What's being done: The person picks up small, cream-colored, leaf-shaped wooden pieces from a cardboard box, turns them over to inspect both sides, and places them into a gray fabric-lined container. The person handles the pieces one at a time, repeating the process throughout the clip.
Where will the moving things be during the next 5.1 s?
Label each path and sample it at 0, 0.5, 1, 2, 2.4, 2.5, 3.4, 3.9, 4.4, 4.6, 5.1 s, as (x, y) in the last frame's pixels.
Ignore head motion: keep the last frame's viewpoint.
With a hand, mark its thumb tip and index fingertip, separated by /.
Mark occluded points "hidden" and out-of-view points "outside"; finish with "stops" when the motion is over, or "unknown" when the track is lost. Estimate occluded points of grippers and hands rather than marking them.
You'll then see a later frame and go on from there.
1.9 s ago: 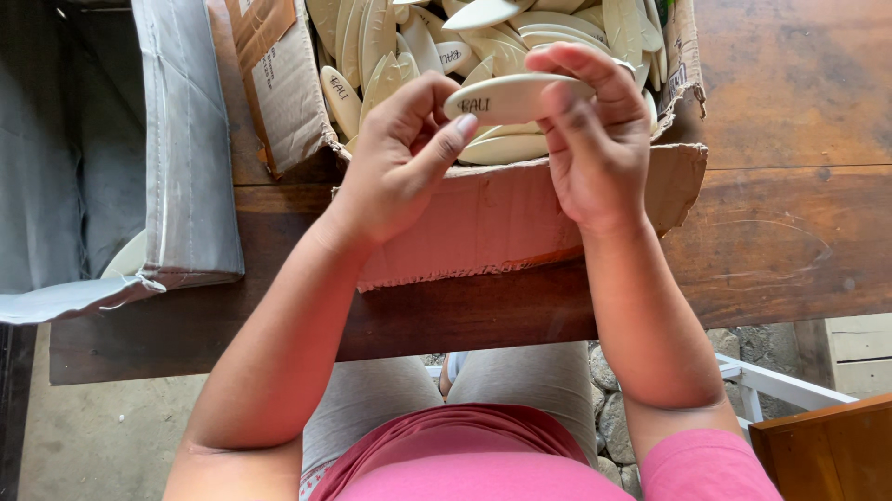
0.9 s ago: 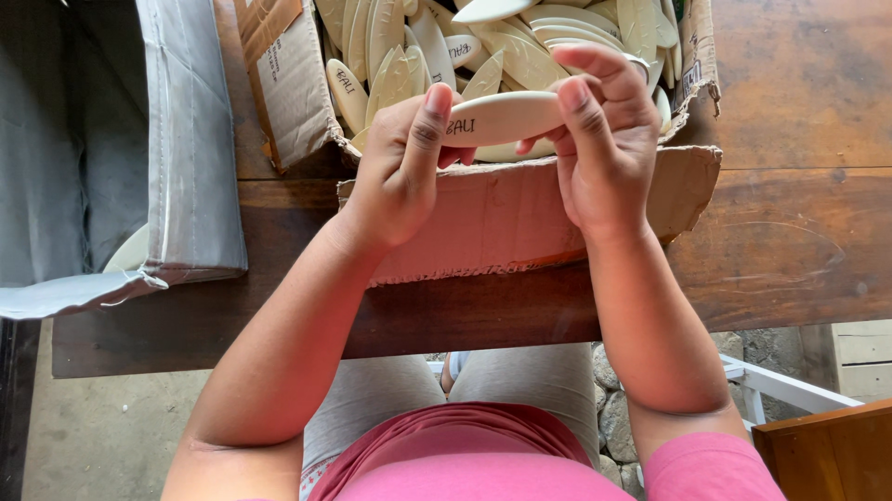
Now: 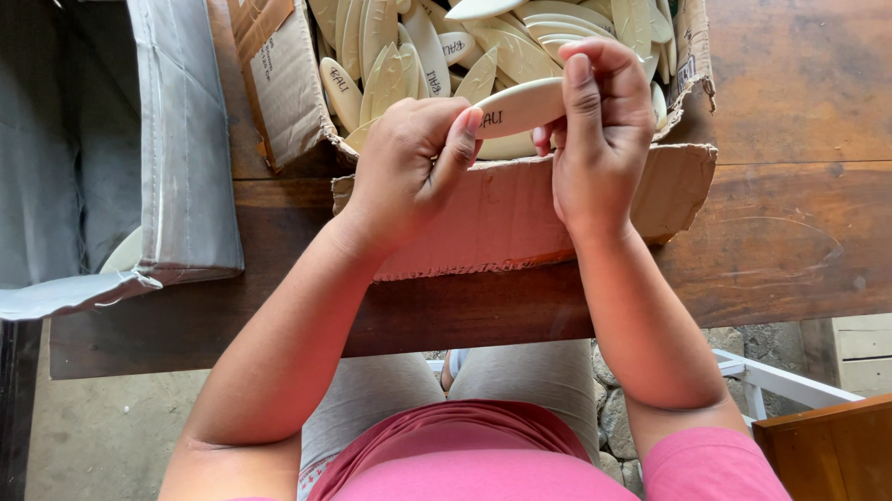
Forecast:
cream leaf-shaped wooden piece marked BALI: (519, 109) (522, 118) (509, 119) (525, 110) (523, 103) (524, 102) (561, 102) (536, 104) hidden hidden hidden
cream leaf-shaped wooden piece marked BALI: (382, 82) (382, 82) (382, 82) (382, 82) (382, 82) (382, 82) (382, 82) (382, 82) (382, 82) (382, 82) (400, 74)
left hand: (472, 112)/(454, 161) (474, 121)/(465, 173) (486, 123)/(447, 162) (473, 126)/(449, 161) (472, 124)/(445, 157) (460, 122)/(456, 154) (514, 140)/(521, 100) (488, 127)/(503, 84) unknown
right hand: (572, 68)/(566, 66) (602, 63)/(582, 50) (578, 76)/(573, 65) (490, 118)/(587, 46) (495, 119)/(576, 49) (502, 114)/(570, 55) (522, 98)/(605, 36) (623, 69)/(613, 20) (647, 57)/(641, 24) (638, 53)/(642, 18) (456, 104)/(484, 41)

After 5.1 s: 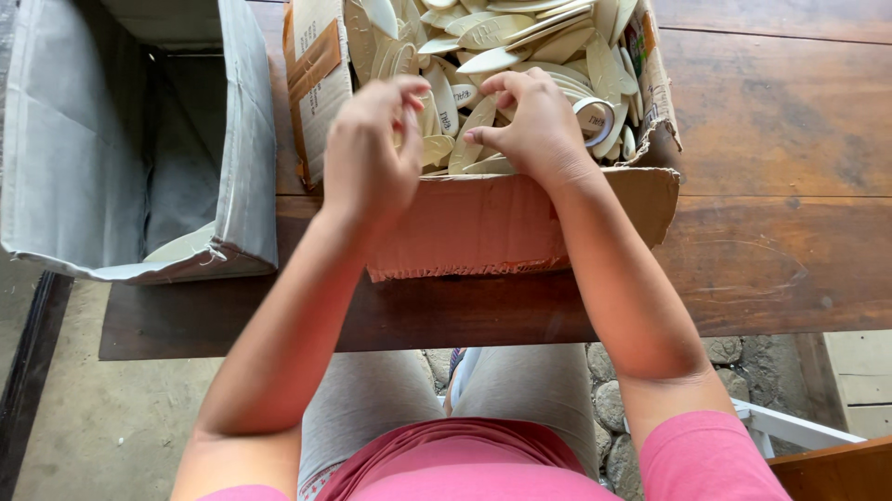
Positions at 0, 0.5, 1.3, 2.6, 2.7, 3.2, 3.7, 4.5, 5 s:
cream leaf-shaped wooden piece marked BALI: (421, 112) (432, 109) (508, 128) (512, 101) (512, 102) (516, 108) (519, 109) (518, 111) (502, 109)
left hand: (407, 109)/(425, 91) (438, 115)/(432, 100) (500, 130)/(507, 96) (458, 97)/(486, 103) (461, 96)/(485, 116) (459, 96)/(484, 136) (464, 100)/(488, 129) (463, 99)/(494, 102) (496, 129)/(490, 121)
right hand: (464, 137)/(487, 91) (478, 118)/(494, 99) (533, 112)/(536, 105) (570, 94)/(576, 97) (570, 95)/(577, 99) (539, 121)/(534, 90) (544, 121)/(535, 94) (546, 119)/(538, 89) (534, 120)/(530, 89)

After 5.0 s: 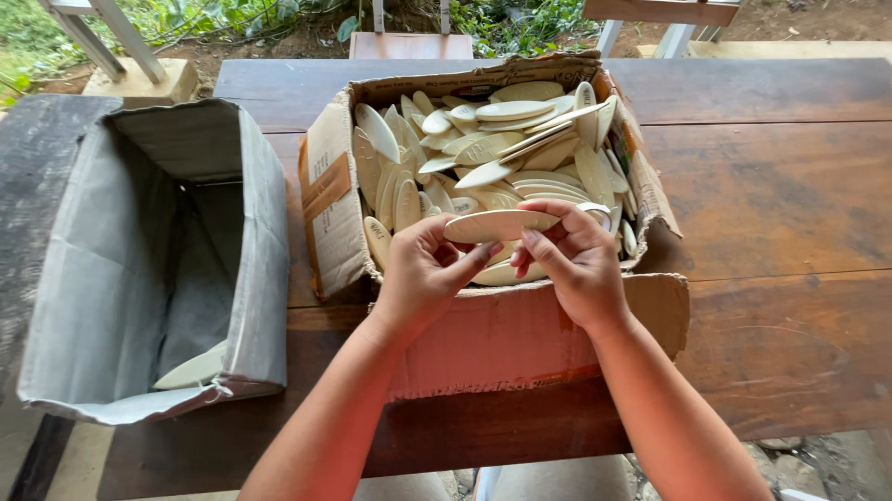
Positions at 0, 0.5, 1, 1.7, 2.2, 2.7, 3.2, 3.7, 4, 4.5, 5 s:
cream leaf-shaped wooden piece marked BALI: (502, 225) (509, 224) (512, 230) (513, 227) (512, 229) (512, 228) (507, 229) (511, 232) (518, 227) (507, 230) (473, 269)
left hand: (496, 247)/(490, 239) (470, 226)/(479, 263) (482, 235)/(478, 272) (468, 230)/(483, 267) (458, 239)/(498, 235) (459, 232)/(485, 255) (451, 233)/(475, 260) (452, 238)/(485, 262) (456, 237)/(489, 252) (486, 241)/(488, 227) (474, 243)/(496, 237)
right hand: (532, 236)/(526, 207) (541, 226)/(528, 203) (539, 230)/(531, 206) (545, 231)/(535, 209) (555, 229)/(537, 208) (557, 230)/(536, 210) (552, 229)/(530, 210) (557, 228)/(535, 210) (564, 227)/(543, 208) (552, 230)/(537, 216) (538, 262)/(524, 268)

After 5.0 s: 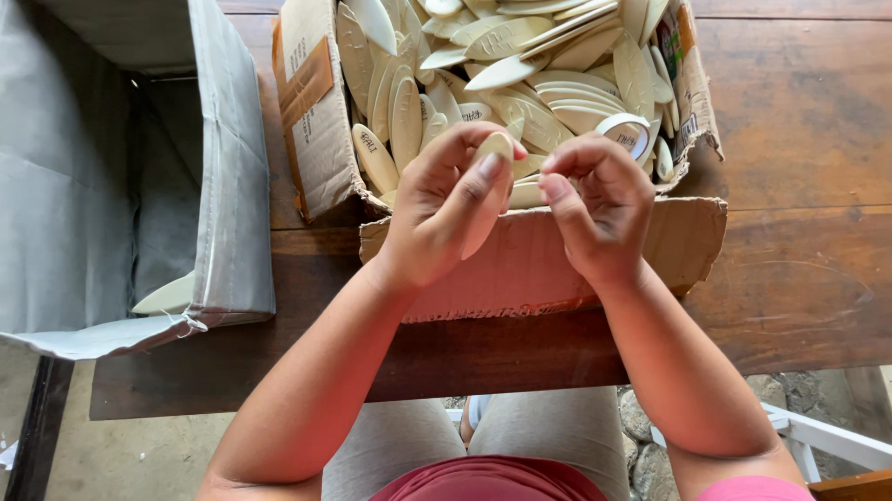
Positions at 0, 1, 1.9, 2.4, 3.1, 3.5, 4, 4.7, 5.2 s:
cream leaf-shaped wooden piece marked BALI: (485, 188) (503, 186) (511, 186) (499, 199) (487, 197) (488, 201) (496, 182) (498, 179) (497, 188)
left hand: (488, 154)/(516, 146) (523, 169)/(542, 139) (530, 180)/(540, 152) (521, 174)/(535, 166) (508, 169)/(522, 166) (509, 173)/(525, 171) (519, 169)/(531, 151) (520, 175)/(525, 158) (524, 185)/(527, 167)
right hand: (563, 181)/(544, 188) (548, 166)/(552, 165) (549, 172)/(546, 175) (552, 156)/(550, 161) (533, 164)/(530, 162) (535, 159)/(528, 161) (537, 160)/(532, 152) (543, 159)/(545, 156) (540, 163)/(543, 169)

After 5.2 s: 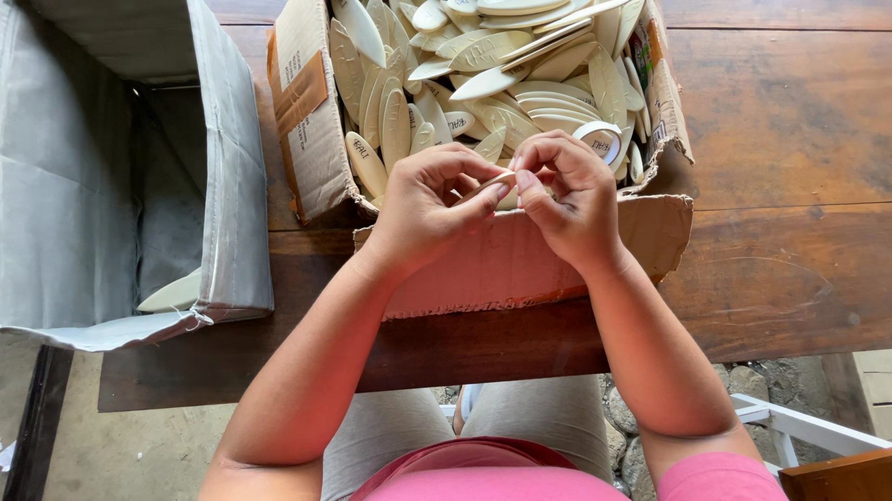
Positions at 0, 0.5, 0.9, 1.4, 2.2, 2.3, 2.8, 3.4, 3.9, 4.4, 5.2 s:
cream leaf-shaped wooden piece marked BALI: (479, 191) (482, 191) (477, 190) (482, 197) (485, 200) (484, 200) (468, 206) (460, 227) (459, 228) (460, 206) (471, 216)
left hand: (503, 188)/(506, 172) (501, 189)/(506, 175) (498, 182)/(501, 169) (501, 192)/(505, 179) (504, 198)/(508, 183) (505, 197)/(509, 183) (494, 192)/(498, 183) (499, 208)/(504, 204) (500, 216)/(504, 212) (478, 160)/(495, 163) (509, 204)/(506, 184)
right hand: (518, 167)/(521, 173) (520, 168)/(521, 177) (528, 164)/(524, 172) (520, 175)/(520, 179) (520, 186)/(518, 191) (521, 185)/(520, 190) (530, 168)/(536, 150) (513, 202)/(538, 159) (505, 228)/(529, 175) (531, 172)/(559, 144) (517, 190)/(536, 151)

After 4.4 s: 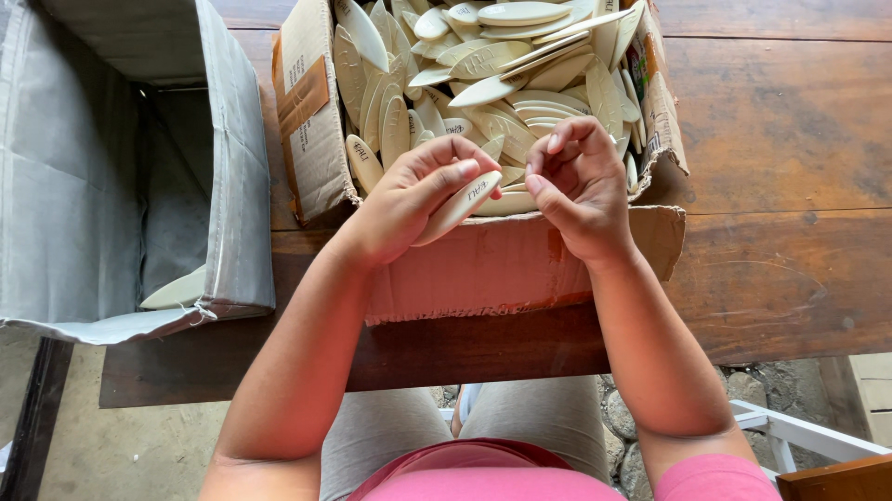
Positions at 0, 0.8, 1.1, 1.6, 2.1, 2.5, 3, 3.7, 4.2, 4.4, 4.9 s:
cream leaf-shaped wooden piece marked BALI: (459, 207) (469, 218) (469, 219) (471, 217) (464, 206) (465, 189) (520, 146) (529, 150) stops
left hand: (476, 163)/(493, 166) (505, 206)/(503, 187) (505, 209)/(503, 189) (505, 212)/(509, 197) (491, 198)/(505, 188) (469, 152)/(480, 127) (452, 130)/(468, 128) (471, 148)/(494, 172) (483, 180)/(487, 181) stops
right hand: (528, 177)/(555, 149) (514, 194)/(533, 156) (515, 197)/(535, 159) (511, 199)/(536, 171) (524, 195)/(546, 173) (489, 203)/(494, 183) (526, 155)/(532, 152) (545, 138)/(545, 156) (536, 144)/(540, 163) stops

